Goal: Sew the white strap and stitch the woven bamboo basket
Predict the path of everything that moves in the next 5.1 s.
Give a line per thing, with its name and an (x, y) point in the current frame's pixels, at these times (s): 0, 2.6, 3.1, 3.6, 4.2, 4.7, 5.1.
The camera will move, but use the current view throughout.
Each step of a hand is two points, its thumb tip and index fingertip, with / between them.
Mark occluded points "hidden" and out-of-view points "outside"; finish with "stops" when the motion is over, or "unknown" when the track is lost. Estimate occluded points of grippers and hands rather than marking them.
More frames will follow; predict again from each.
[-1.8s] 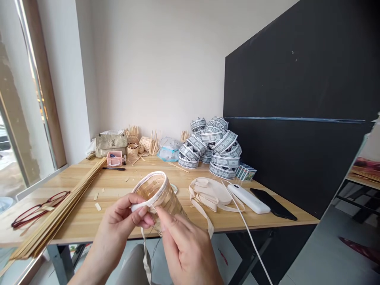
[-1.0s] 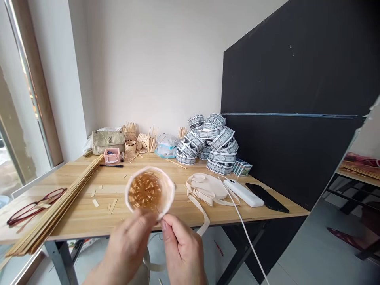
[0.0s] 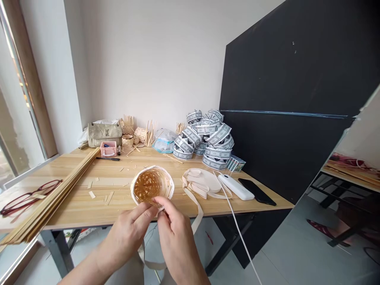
woven bamboo basket: (153, 186) (151, 228) (164, 233) (177, 235) (182, 241) (180, 242) (174, 242)
white fabric strap: (199, 215) (193, 218) (193, 226) (154, 233) (144, 238) (143, 241) (170, 207)
sewing needle with thread: (160, 209) (215, 171) hidden hidden hidden hidden hidden
left hand: (148, 213)/(160, 209) (165, 197)/(160, 189) (172, 198)/(168, 189) (164, 201)/(156, 202) (174, 195)/(166, 193) (176, 201)/(175, 202) (169, 200)/(168, 211)
right hand: (164, 211)/(150, 198) (206, 179)/(207, 184) (173, 201)/(180, 208) (183, 203)/(190, 208) (187, 214)/(196, 218) (188, 217)/(197, 221) (183, 214)/(193, 220)

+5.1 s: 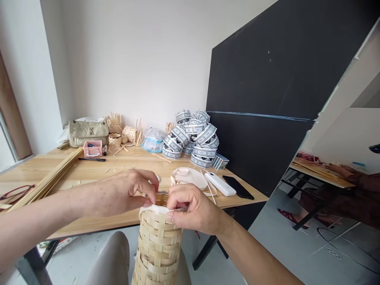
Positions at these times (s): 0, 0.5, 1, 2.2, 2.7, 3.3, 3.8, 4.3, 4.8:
woven bamboo basket: (159, 247) (142, 273) outside outside outside outside outside outside outside
white fabric strap: (156, 210) (146, 231) (180, 220) (178, 224) stops
sewing needle with thread: hidden (164, 230) hidden (136, 279) (135, 274) (133, 277) (135, 274) (135, 274) outside
left hand: (154, 203)/(153, 214) (145, 228)/(139, 237) (125, 259)/(112, 276) (135, 251)/(122, 273) (136, 249)/(122, 274) (136, 250)/(121, 273) (136, 251)/(120, 274) (138, 254)/(122, 277) (136, 257)/(124, 279)
right hand: (168, 217)/(178, 221) (154, 242)/(163, 244) outside/(130, 271) (150, 284)/(139, 284) (148, 283)/(135, 281) outside outside outside outside

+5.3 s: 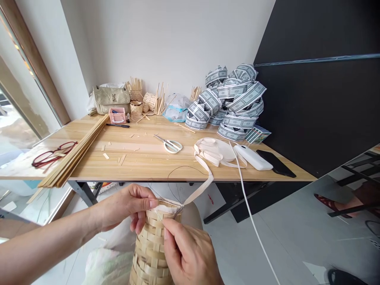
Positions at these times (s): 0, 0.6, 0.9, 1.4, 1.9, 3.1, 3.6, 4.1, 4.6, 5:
woven bamboo basket: (151, 247) (151, 247) (151, 247) (150, 247) (158, 247) (134, 152) (141, 145) (143, 149) (143, 151) (147, 181)
white fabric strap: (207, 183) (207, 183) (208, 183) (207, 183) (208, 183) (216, 202) (181, 204) (151, 189) (153, 196) (189, 202)
sewing needle with thread: (163, 217) (162, 216) (163, 216) (163, 217) (193, 205) hidden (149, 179) (147, 179) (146, 182) (154, 189)
left hand: (164, 201)/(152, 216) (164, 201)/(152, 216) (164, 199)/(151, 216) (167, 203)/(151, 216) (165, 207)/(163, 215) (110, 190)/(125, 191) unknown
right hand: (174, 228)/(162, 230) (174, 227)/(161, 229) (175, 229)/(161, 228) (174, 229)/(160, 230) (199, 214)/(193, 221) (180, 124)/(172, 147) (176, 169)/(165, 179) (170, 176)/(159, 182) (168, 179)/(162, 187) (169, 173)/(163, 189)

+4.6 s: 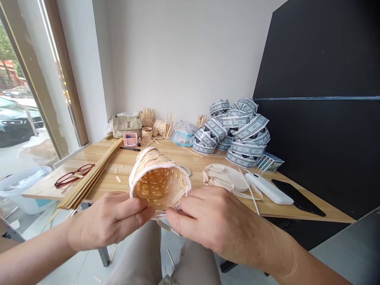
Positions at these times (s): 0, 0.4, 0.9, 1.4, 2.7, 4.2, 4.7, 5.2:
woven bamboo basket: (159, 181) (162, 211) outside outside (156, 261) (147, 152) (147, 154) (173, 167)
white fabric strap: (167, 227) (203, 237) (219, 211) (218, 220) (193, 271) (222, 199) (221, 198) (225, 191)
sewing needle with thread: (160, 211) (169, 220) (167, 247) (165, 263) (174, 218) hidden hidden hidden
left hand: (146, 210)/(156, 210) (157, 227)/(163, 239) (162, 257)/(160, 261) (162, 270)/(161, 278) (170, 216)/(161, 227) (149, 168)/(155, 165) (149, 169)/(155, 165) (159, 164)/(158, 166)
right hand: (181, 211)/(175, 218) (183, 205)/(177, 221) (174, 243)/(166, 251) (170, 261)/(165, 269) (170, 219)/(158, 214) unknown

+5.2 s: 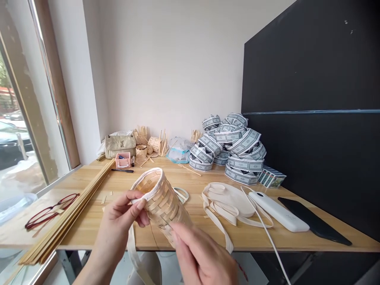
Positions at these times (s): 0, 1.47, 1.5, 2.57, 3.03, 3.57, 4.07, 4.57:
woven bamboo basket: (163, 202) (147, 198) (148, 198) (137, 198) (133, 199) (130, 200) (130, 200) (136, 200)
white fabric strap: (226, 237) (231, 255) (231, 256) (230, 265) (229, 267) (233, 257) (234, 254) outside
sewing needle with thread: hidden (165, 230) (166, 230) (148, 213) (144, 215) (140, 214) (141, 217) (146, 217)
left hand: (145, 200)/(146, 201) (150, 228)/(161, 224) (151, 229)/(162, 225) (141, 230)/(144, 222) (137, 231)/(140, 224) (134, 231)/(138, 224) (134, 233)/(137, 224) (136, 231)/(145, 227)
right hand: (179, 239)/(166, 229) (173, 240)/(163, 253) (174, 241)/(164, 253) unknown

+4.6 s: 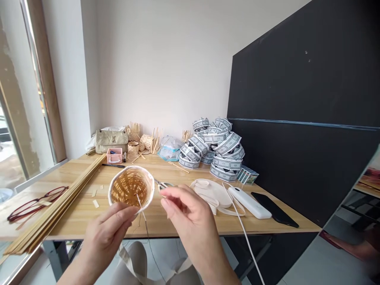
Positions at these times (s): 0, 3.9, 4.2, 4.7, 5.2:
woven bamboo basket: (131, 189) (139, 207) (140, 211) outside outside
white fabric strap: (181, 268) (158, 280) (167, 282) (176, 281) outside
sewing needle with thread: (140, 203) hidden hidden (149, 243) (153, 281)
left hand: (130, 215)/(139, 212) (114, 245)/(133, 244) (122, 246)/(140, 248) (142, 256)/(139, 257) outside
right hand: (162, 199)/(156, 206) (165, 228)/(169, 246) (165, 227)/(167, 243) (160, 235)/(154, 248) (159, 274)/outside

